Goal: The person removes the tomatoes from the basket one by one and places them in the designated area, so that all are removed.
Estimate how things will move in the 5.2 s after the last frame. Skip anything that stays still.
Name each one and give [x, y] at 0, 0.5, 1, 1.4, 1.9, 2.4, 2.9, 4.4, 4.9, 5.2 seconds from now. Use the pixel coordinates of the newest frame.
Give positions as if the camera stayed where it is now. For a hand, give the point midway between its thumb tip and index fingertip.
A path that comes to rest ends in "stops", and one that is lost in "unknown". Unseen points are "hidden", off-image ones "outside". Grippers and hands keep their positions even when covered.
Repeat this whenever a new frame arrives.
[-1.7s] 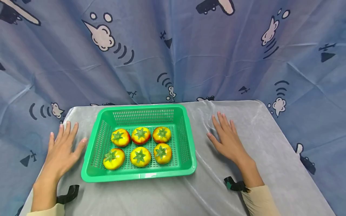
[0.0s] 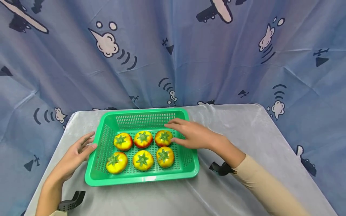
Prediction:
yellow-red tomato: [164, 139] [164, 139] [163, 139] [162, 139] [161, 138] [160, 138] [160, 136] [186, 120] [197, 118] [203, 121]
left hand: [102, 137] [104, 141] stops
right hand: [174, 132] [168, 137] [164, 140] [164, 139] [161, 138] [162, 138] [163, 136] [187, 121] [199, 118] [205, 120]

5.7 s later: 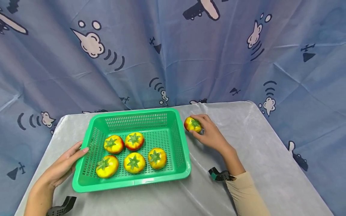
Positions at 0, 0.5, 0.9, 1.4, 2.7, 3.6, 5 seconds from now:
right hand: [196, 123] [195, 127] [197, 127] [198, 127] [202, 124] [193, 124] [158, 148]

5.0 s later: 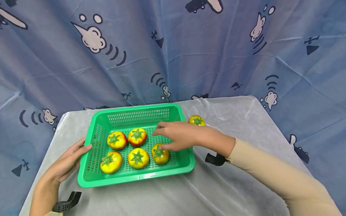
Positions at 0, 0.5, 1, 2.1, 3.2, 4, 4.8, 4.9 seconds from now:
yellow-red tomato: [161, 154] [159, 156] [159, 157] [159, 157] [159, 148] [167, 137] [183, 126] [186, 125]
right hand: [162, 143] [159, 155] [161, 159] [164, 161] [161, 150] [170, 138] [187, 127] [190, 126]

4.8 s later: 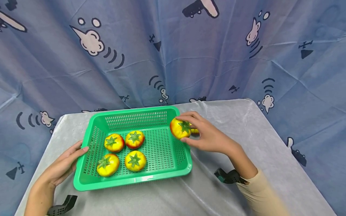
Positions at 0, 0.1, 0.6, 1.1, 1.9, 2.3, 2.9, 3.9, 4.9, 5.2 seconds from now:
yellow-red tomato: [181, 128] [184, 127] [199, 122] [207, 120] [211, 120] [211, 121] [211, 124] stops
right hand: [185, 129] [188, 128] [204, 124] [210, 121] [215, 121] stops

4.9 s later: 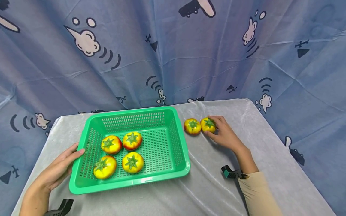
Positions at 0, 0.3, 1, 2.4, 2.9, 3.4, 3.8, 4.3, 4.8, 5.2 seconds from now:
right hand: [212, 124] [212, 123] [213, 122] [207, 120] [192, 124] [171, 128] [154, 138] [142, 150] [133, 162] [135, 169]

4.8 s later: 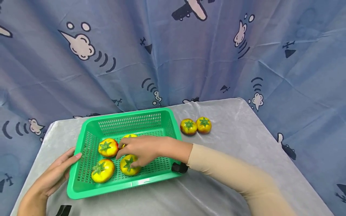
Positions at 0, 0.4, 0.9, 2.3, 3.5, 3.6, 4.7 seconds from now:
yellow-red tomato: [130, 165] [130, 167] [128, 167] [132, 161] [156, 139] [157, 139] [190, 129]
right hand: [131, 163] [133, 171] [134, 170] [136, 165] [160, 142] [161, 141] [194, 128]

